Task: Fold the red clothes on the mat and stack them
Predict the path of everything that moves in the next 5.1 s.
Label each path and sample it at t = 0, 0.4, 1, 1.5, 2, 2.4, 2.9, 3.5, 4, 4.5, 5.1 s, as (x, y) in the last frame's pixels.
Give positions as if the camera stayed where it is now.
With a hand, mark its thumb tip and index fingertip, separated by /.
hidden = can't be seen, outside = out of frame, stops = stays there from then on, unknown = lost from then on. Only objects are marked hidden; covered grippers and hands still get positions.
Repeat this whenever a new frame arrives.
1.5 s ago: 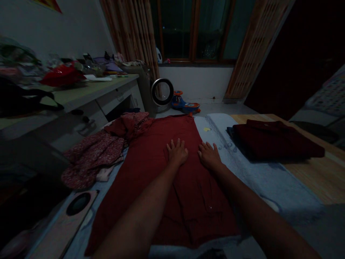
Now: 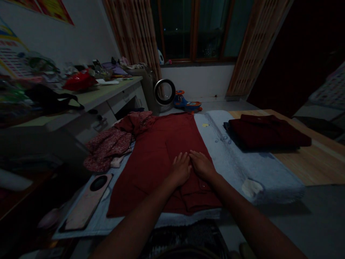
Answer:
left hand: (190, 165)/(190, 155) (194, 170)/(188, 156) (192, 168)/(185, 156) (185, 166)/(183, 156) (185, 167)/(183, 156) (185, 167)/(185, 155) (185, 169)/(190, 160) (189, 169)/(191, 159) (189, 170)/(193, 166) (188, 170)/(191, 166) (186, 167)/(189, 165)
right hand: (194, 159)/(189, 153) (193, 162)/(196, 151) (194, 161)/(190, 155) (187, 166)/(192, 153) (195, 162)/(191, 152) (189, 162)/(193, 151) (205, 157)/(204, 148) (196, 166)/(196, 155) (194, 170)/(191, 160) (206, 167)/(205, 158) (208, 165)/(205, 161)

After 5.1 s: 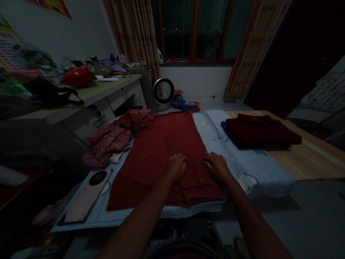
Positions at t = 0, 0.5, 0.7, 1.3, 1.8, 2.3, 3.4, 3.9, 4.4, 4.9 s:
left hand: (184, 163)/(187, 162) (184, 162)/(185, 155) (184, 162)/(185, 155) (182, 160)/(182, 154) (176, 143)/(173, 140) (181, 138)/(178, 133) (181, 149)/(177, 142) (179, 158)/(176, 150) (179, 165)/(175, 154) (179, 167)/(176, 156)
right hand: (206, 162)/(203, 158) (190, 158)/(189, 151) (191, 158)/(194, 149) (186, 157)/(183, 149) stops

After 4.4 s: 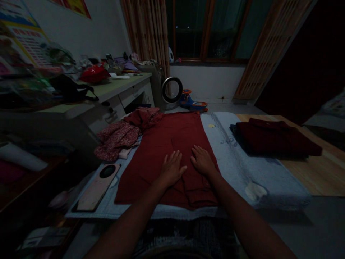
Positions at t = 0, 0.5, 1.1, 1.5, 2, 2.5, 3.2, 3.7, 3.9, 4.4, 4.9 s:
left hand: (185, 166)/(181, 154) (185, 168)/(182, 157) (192, 153)/(187, 145) (193, 153)/(188, 145) stops
right hand: (192, 157)/(192, 149) (191, 157)/(192, 149) (194, 154)/(197, 148) (198, 145)/(196, 141) (195, 146)/(201, 139) (199, 152)/(199, 146) (208, 157)/(208, 148) (207, 163)/(210, 151) (209, 162)/(210, 151) (212, 155)/(207, 151) unknown

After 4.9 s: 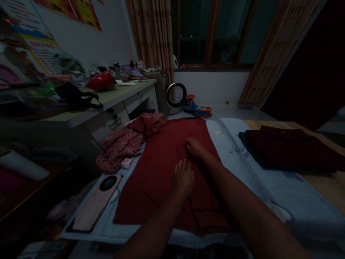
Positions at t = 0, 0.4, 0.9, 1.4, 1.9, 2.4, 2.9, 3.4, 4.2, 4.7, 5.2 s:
red long-sleeved shirt: (172, 166) (172, 166) (172, 166) (174, 163) (174, 164) (175, 164) (178, 164) (174, 170) (182, 169) (194, 167) (191, 167)
left hand: (192, 172)/(190, 163) (191, 173)/(190, 163) (153, 134)/(148, 127) (158, 132)/(160, 128) (156, 141)/(154, 133) (158, 137)/(161, 134) (174, 147)/(180, 140) (142, 169)/(140, 157) (157, 177)/(158, 161) (191, 192)/(189, 170) (162, 170)/(169, 158)

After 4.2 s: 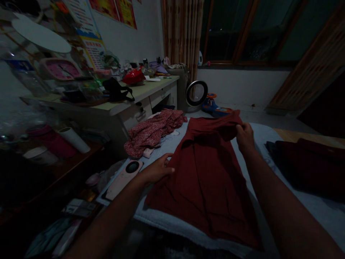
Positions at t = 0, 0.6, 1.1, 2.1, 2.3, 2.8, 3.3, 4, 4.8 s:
red long-sleeved shirt: (199, 169) (210, 169) (208, 168) (210, 168) (211, 168) (212, 170) (213, 171) (213, 166) (213, 165)
left hand: (176, 171)/(177, 157) (205, 193)/(205, 171) (178, 165)/(186, 155) unknown
right hand: (237, 125)/(237, 126) (258, 137)/(258, 136) (216, 165)/(215, 164) (209, 181)/(207, 167) (213, 181)/(211, 168) (211, 197)/(205, 184) (221, 203)/(215, 195) (203, 170)/(199, 173) (198, 163)/(195, 162)

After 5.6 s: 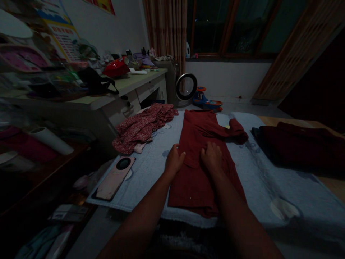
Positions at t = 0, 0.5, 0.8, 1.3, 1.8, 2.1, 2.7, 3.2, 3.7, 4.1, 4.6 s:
left hand: (184, 153)/(180, 145) (177, 150)/(180, 145) (183, 152)/(180, 144) (184, 155)/(187, 148) (190, 160)/(187, 150) (191, 166)/(189, 154) (194, 179)/(190, 162) (199, 186)/(199, 170) (201, 190)/(200, 171) (195, 197)/(199, 197) (195, 204)/(197, 205)
right hand: (203, 149)/(204, 146) (206, 148)/(204, 143) (212, 148)/(209, 146) (212, 150)/(209, 148) (207, 152)/(206, 144) (209, 153)/(208, 145) (211, 169)/(209, 162) (209, 185)/(208, 171) (214, 197)/(209, 184) (207, 193)/(204, 192) (207, 196)/(202, 192)

